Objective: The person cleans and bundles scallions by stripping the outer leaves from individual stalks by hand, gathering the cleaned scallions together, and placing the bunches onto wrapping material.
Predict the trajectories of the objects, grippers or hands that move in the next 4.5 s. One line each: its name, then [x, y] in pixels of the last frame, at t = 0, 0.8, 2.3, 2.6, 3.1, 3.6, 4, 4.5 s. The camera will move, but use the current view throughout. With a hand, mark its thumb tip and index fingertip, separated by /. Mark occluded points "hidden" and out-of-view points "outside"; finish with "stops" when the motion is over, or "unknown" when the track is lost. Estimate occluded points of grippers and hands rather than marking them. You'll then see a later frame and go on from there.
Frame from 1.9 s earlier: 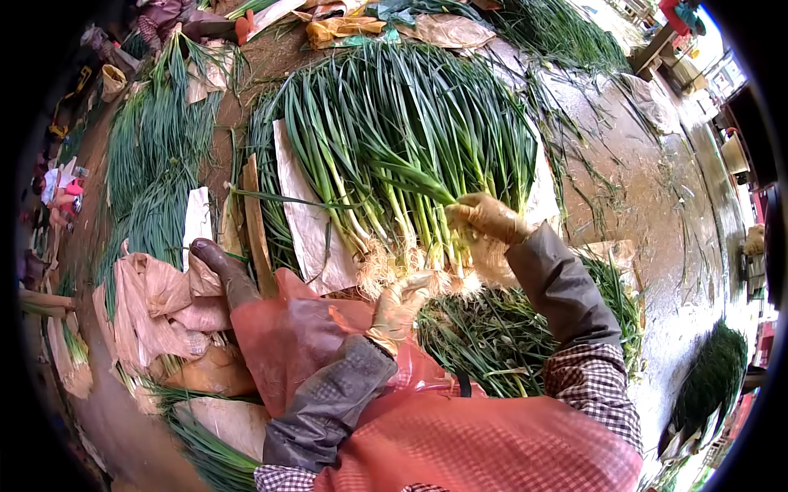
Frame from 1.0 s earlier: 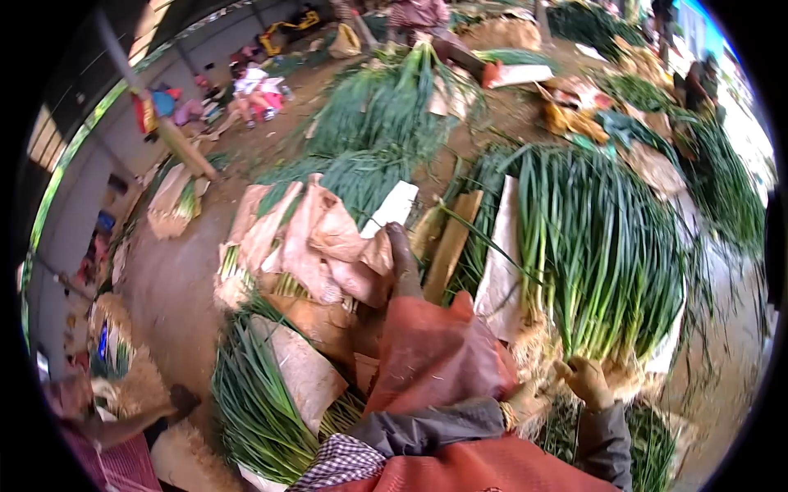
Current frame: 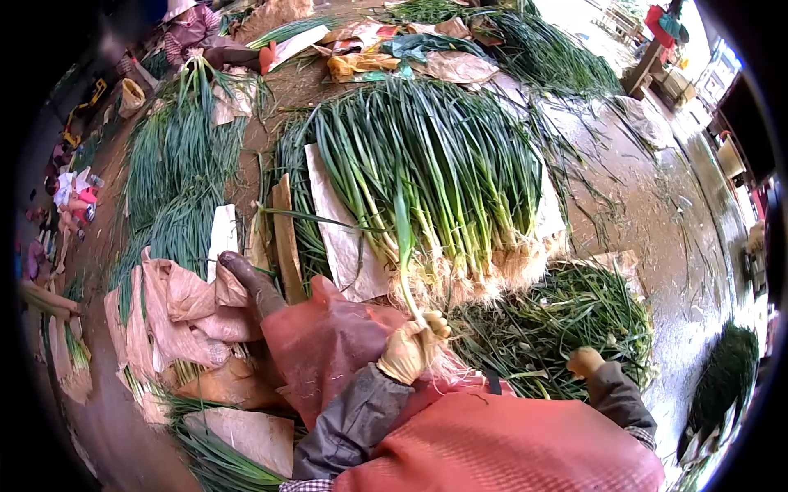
bunch of scallions: [404, 252] [301, 174] [408, 267] [401, 273] [379, 285] [402, 284] [409, 271] [406, 256]
left hand: [421, 324]/[435, 311] [352, 208]/[377, 202] [442, 321]/[448, 314] [444, 330]/[441, 316] [430, 323]/[437, 317] [435, 323]/[443, 322] [438, 330]/[451, 319] [454, 324]/[454, 308]
right hand: [566, 364]/[572, 360] [513, 198]/[509, 181] [441, 276]/[441, 273] [494, 299]/[495, 302] [405, 281]/[405, 290] [486, 303]/[477, 297] [495, 328]/[490, 327] [470, 260]/[472, 256]

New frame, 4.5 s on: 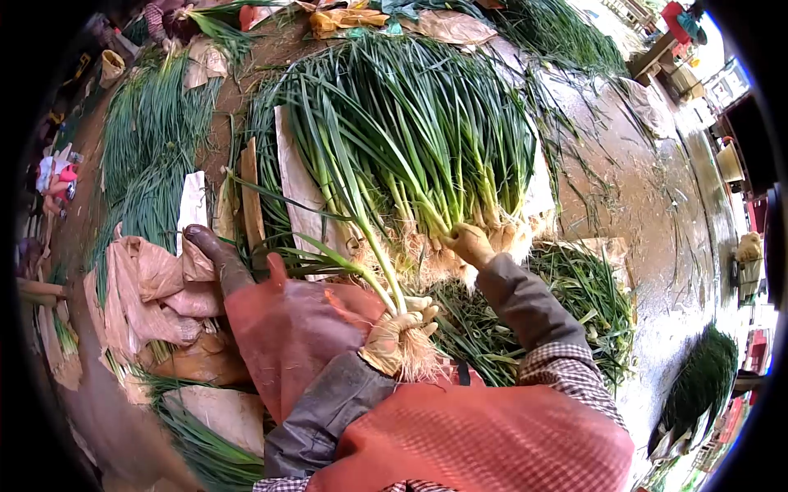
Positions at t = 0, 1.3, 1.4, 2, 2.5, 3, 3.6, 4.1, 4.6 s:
bunch of scallions: [367, 240] [381, 260] [383, 262] [386, 263] [390, 249] [371, 243] [366, 243] [387, 252] [387, 248]
left hand: [418, 320]/[420, 301] [428, 333]/[430, 315] [429, 336]/[434, 320] [428, 334]/[427, 316] [420, 328]/[430, 309] [429, 306]/[425, 292] [422, 308]/[416, 295] [427, 314]/[423, 294] [435, 318]/[442, 306]
right hand: [446, 240]/[449, 236] [446, 305]/[447, 306] [483, 322]/[488, 323] [480, 354]/[475, 350] [476, 313]/[476, 312] [433, 269]/[438, 269] [419, 247]/[421, 252] [453, 288]/[458, 292] [427, 302]/[431, 272]

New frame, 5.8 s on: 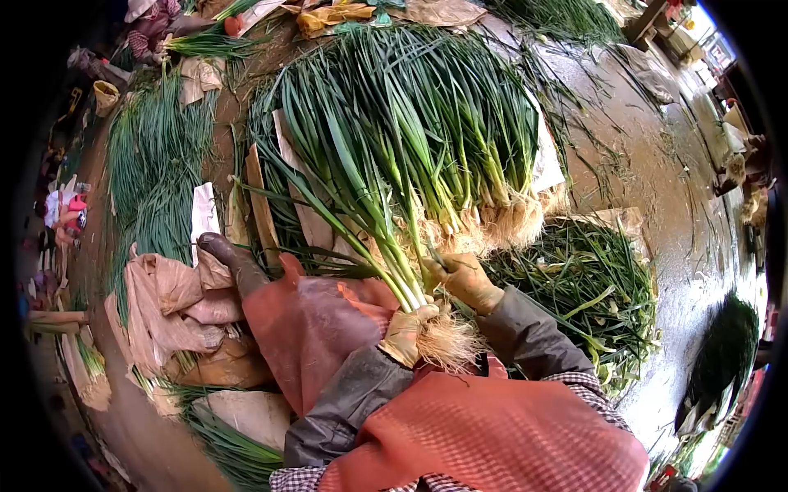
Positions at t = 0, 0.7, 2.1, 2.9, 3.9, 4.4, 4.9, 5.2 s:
bunch of scallions: [384, 244] [375, 239] [396, 247] [402, 245] [407, 245] [404, 245] [379, 244] [334, 263]
left hand: [433, 307]/[435, 299] [429, 309]/[429, 292] [437, 312]/[437, 296] [443, 318]/[450, 298] [440, 319]/[447, 298] [443, 316]/[448, 304] [418, 319]/[433, 304] [364, 353]/[378, 319]
right hand: [432, 266]/[432, 272] [435, 215]/[441, 214] [450, 312]/[443, 305] [477, 256]/[484, 257] [488, 284]/[496, 259] [512, 336]/[524, 338] [477, 320]/[473, 320] [445, 311]/[440, 307]

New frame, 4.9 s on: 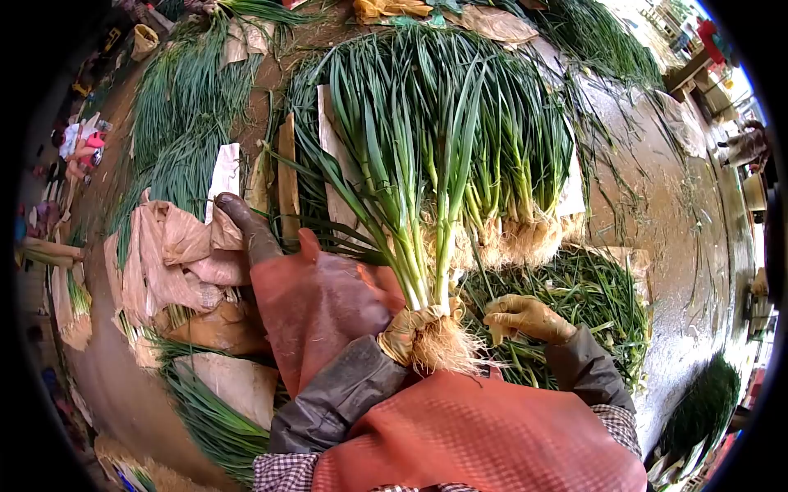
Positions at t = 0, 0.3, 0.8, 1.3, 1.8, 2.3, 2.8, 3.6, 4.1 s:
bunch of scallions: [415, 231] [376, 239] [73, 397] outside [267, 480] hidden hidden hidden hidden
bunch of scallions: hidden hidden hidden hidden hidden hidden hidden [428, 175] [432, 233]
handful of untrimmed scallions: hidden hidden hidden hidden hidden [402, 162] [411, 158] [489, 132] [464, 156]
left hand: [440, 311]/[455, 300] [390, 333]/[405, 303] [113, 455]/[115, 401] outside/[153, 488] [312, 485]/[307, 478] [249, 465]/[236, 459] [333, 264]/[326, 241] [447, 237]/[444, 226] [459, 306]/[460, 286]
right hand: [493, 323]/[488, 322] [466, 308]/[461, 304] [379, 251]/[367, 243] [375, 252]/[367, 251] [413, 248]/[409, 248] [505, 338]/[510, 341] [433, 200]/[442, 193] [529, 180]/[538, 166] [496, 296]/[500, 297]

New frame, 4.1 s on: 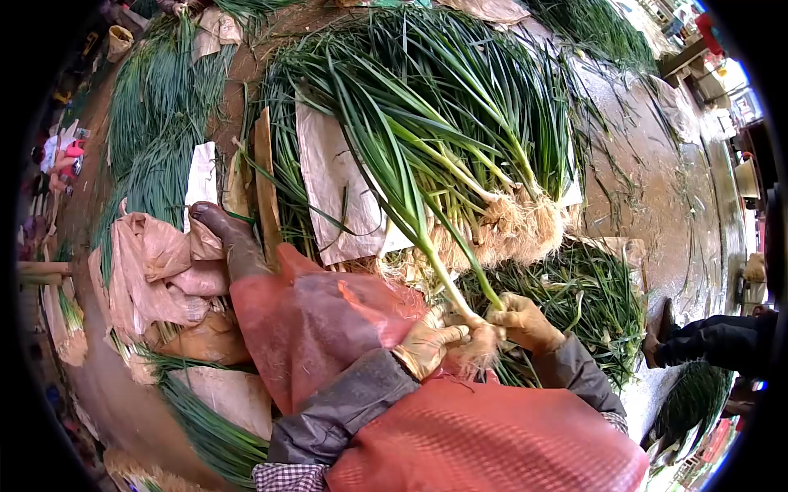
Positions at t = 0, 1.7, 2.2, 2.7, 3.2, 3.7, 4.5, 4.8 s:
bunch of scallions: [425, 244] [314, 240] [381, 256] [390, 265] [385, 258] [369, 259] [381, 255] [384, 247]
left hand: [457, 323]/[457, 299] [374, 291]/[378, 277] [424, 297]/[440, 295] [434, 331]/[447, 316] [430, 330]/[443, 310] [428, 311]/[429, 303] [432, 318]/[440, 308] [430, 315]/[435, 303]
right hand: [496, 312]/[500, 313] [397, 212]/[390, 225] [464, 292]/[450, 288] [434, 263]/[428, 268] [496, 320]/[499, 320] [438, 239]/[433, 246] [433, 300]/[432, 299] [459, 203]/[466, 206]

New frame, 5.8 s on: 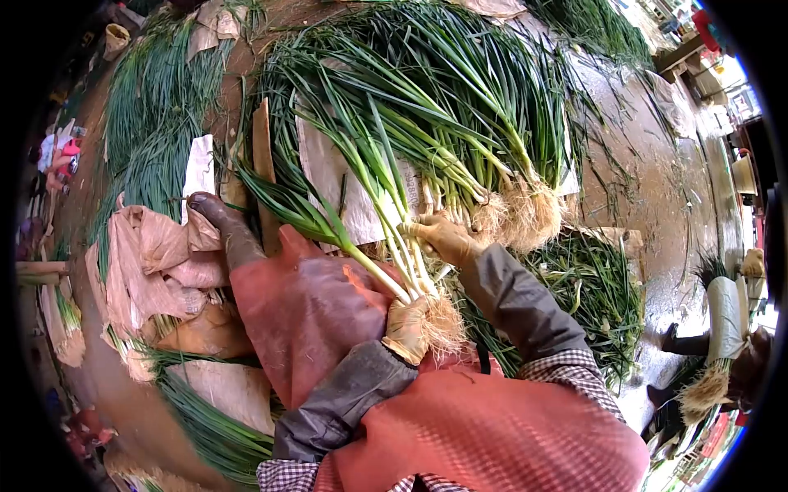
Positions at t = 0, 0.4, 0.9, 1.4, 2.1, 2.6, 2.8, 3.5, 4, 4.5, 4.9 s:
bunch of scallions: [382, 234] [380, 234] [381, 231] [377, 229] [378, 234] [393, 240] [385, 237] [390, 224] [379, 207] [369, 206] [364, 224]
left hand: [428, 296]/[430, 286] [428, 295]/[431, 286] [421, 300]/[428, 283] [430, 289]/[430, 277] [422, 294]/[430, 287] [440, 304]/[451, 296] [438, 304]/[451, 295] [422, 301]/[438, 276] [430, 273]/[438, 281] [431, 266]/[440, 273] [415, 287]/[433, 276]
right hand: [415, 231]/[412, 233] [507, 305]/[502, 308] [467, 192]/[472, 181] [412, 245]/[414, 252] [436, 245]/[431, 251] [506, 341]/[494, 343] [550, 357]/[553, 357] [522, 303]/[534, 298] [439, 224]/[444, 220] [423, 243]/[423, 243] [420, 215]/[415, 220]

